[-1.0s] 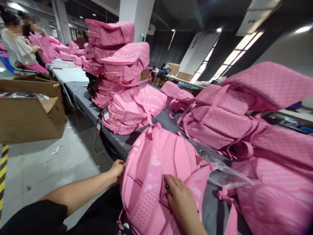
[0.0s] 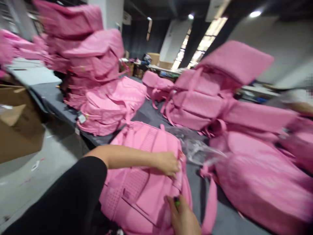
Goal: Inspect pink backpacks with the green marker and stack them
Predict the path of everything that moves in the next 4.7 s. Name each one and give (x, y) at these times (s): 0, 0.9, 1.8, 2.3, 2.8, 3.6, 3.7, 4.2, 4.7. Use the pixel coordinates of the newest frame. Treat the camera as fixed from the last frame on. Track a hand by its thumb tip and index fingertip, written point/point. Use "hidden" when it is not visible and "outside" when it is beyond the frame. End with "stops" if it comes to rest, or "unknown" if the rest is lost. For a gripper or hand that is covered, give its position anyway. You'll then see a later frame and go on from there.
pink patterned backpack: (144, 180) (144, 165) (144, 155) (144, 154) (144, 155) (146, 163) (144, 160) outside (169, 215)
green marker: (177, 202) (199, 199) (187, 186) (185, 183) (188, 185) (196, 194) (198, 200) outside outside
left hand: (179, 179)/(170, 172) (163, 168)/(166, 158) (170, 167)/(165, 165) (170, 168)/(165, 165) (170, 169)/(164, 165) (173, 173)/(165, 166) (175, 177)/(164, 170) outside/(194, 228) (181, 182)/(192, 176)
right hand: (169, 195)/(171, 198) (211, 187)/(191, 181) (175, 174)/(174, 174) (176, 174)/(175, 174) (177, 174)/(176, 174) (181, 180)/(179, 179) (183, 187)/(181, 184) outside (218, 228)/(215, 223)

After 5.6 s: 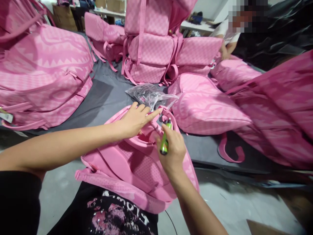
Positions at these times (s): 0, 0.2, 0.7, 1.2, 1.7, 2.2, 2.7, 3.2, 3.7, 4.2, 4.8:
pink patterned backpack: (137, 160) (137, 158) (141, 157) (145, 154) (136, 151) (136, 151) (137, 150) (135, 153) (139, 158) (145, 165) (146, 161)
green marker: (165, 137) (157, 127) (155, 127) (172, 135) (155, 139) (151, 138) (151, 139) (151, 139) (150, 144) (146, 141) (145, 137)
left hand: (143, 128)/(160, 109) (144, 127)/(158, 109) (143, 126)/(160, 111) (145, 125)/(157, 112) (144, 123)/(155, 111) (143, 124)/(154, 112) (143, 123)/(154, 113) (143, 125)/(153, 113) (127, 132)/(148, 108) (128, 125)/(146, 109) (126, 121)/(139, 102)
right hand: (155, 138)/(159, 126) (147, 134)/(156, 118) (152, 133)/(155, 119) (162, 136)/(165, 123) (150, 138)/(145, 134) (148, 136)/(145, 132) (147, 135)/(144, 132) (146, 135)/(143, 132) (147, 140)/(142, 136) (142, 140)/(135, 140) (140, 136)/(136, 131)

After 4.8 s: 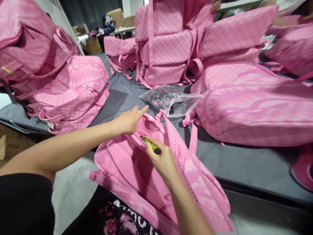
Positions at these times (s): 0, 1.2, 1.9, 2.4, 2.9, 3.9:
pink patterned backpack: (154, 173) (149, 170) (143, 163) (149, 151) (148, 161) (144, 169)
green marker: (152, 146) (143, 139) (174, 128) (190, 122) (204, 116) (144, 136)
left hand: (133, 128)/(146, 107) (134, 125)/(145, 108) (134, 124)/(145, 109) (133, 123)/(146, 110) (133, 124)/(145, 110) (125, 136)/(123, 118)
right hand: (146, 143)/(143, 138) (140, 137)/(138, 131) (174, 121)/(165, 119) (167, 112)/(169, 110) (186, 105)/(187, 110) (141, 134)/(139, 133)

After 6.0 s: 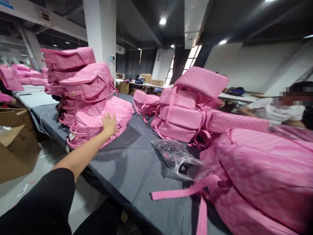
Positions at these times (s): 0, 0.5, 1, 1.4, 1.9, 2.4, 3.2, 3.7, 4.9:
pink patterned backpack: (103, 117) (119, 107) (124, 178) (135, 192) (127, 198) (126, 191) (126, 191) (124, 185) (127, 186)
green marker: hidden hidden (123, 191) (159, 196) (161, 230) (163, 223) (178, 226) (177, 223) (174, 211)
left hand: (121, 130)/(115, 116) (102, 99)/(101, 99) (79, 166)/(86, 166) (103, 189)/(103, 174) (156, 201)/(154, 188) (157, 164)/(153, 156) (152, 196)/(156, 184) (154, 192)/(152, 192) (155, 189)/(153, 191)

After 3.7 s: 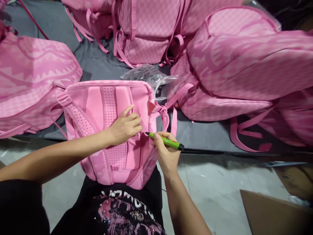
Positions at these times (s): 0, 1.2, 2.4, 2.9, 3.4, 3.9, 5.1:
pink patterned backpack: (112, 133) (113, 129) (140, 179) (136, 167) (137, 161) (137, 158) (136, 152)
green marker: (165, 140) (161, 133) (165, 164) (145, 150) (149, 149) (155, 121) (147, 131)
left hand: (139, 128)/(137, 129) (139, 124)/(137, 127) (135, 148)/(132, 142) (128, 124)/(139, 95) (132, 133)/(146, 99) (133, 124)/(145, 99) (133, 120)/(144, 99)
right hand: (155, 132)/(156, 135) (149, 126)/(150, 130) (161, 161)/(155, 155) (138, 143)/(134, 134) (144, 145)/(141, 139) (140, 127)/(151, 111) (142, 133)/(139, 132)

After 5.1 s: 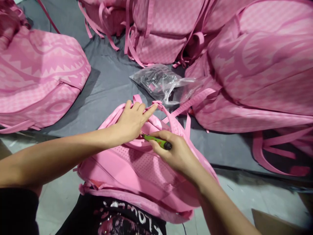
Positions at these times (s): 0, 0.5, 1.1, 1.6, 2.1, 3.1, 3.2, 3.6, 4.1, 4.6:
pink patterned backpack: (142, 163) (140, 161) (139, 161) (137, 160) (135, 159) (147, 170) (149, 170) (156, 172) (155, 168) (152, 169)
green marker: (156, 141) (150, 143) (149, 144) (145, 143) (144, 144) (137, 156) (138, 154) (144, 149) (136, 145) (133, 142)
left hand: (141, 126)/(156, 104) (140, 125)/(154, 105) (139, 126)/(154, 104) (139, 125)/(155, 105) (140, 126)/(154, 104) (121, 137)/(140, 102) (120, 133)/(139, 103) (119, 126)/(139, 103) (117, 125)/(130, 100) (117, 125)/(130, 101)
right hand: (151, 142)/(147, 141) (146, 143)/(142, 138) (146, 142)/(143, 139) (142, 143)/(138, 138) (141, 141)/(138, 139) (133, 152)/(127, 150) (134, 151)/(129, 150) (140, 147)/(135, 141) (131, 142)/(127, 136) (129, 138)/(125, 134)

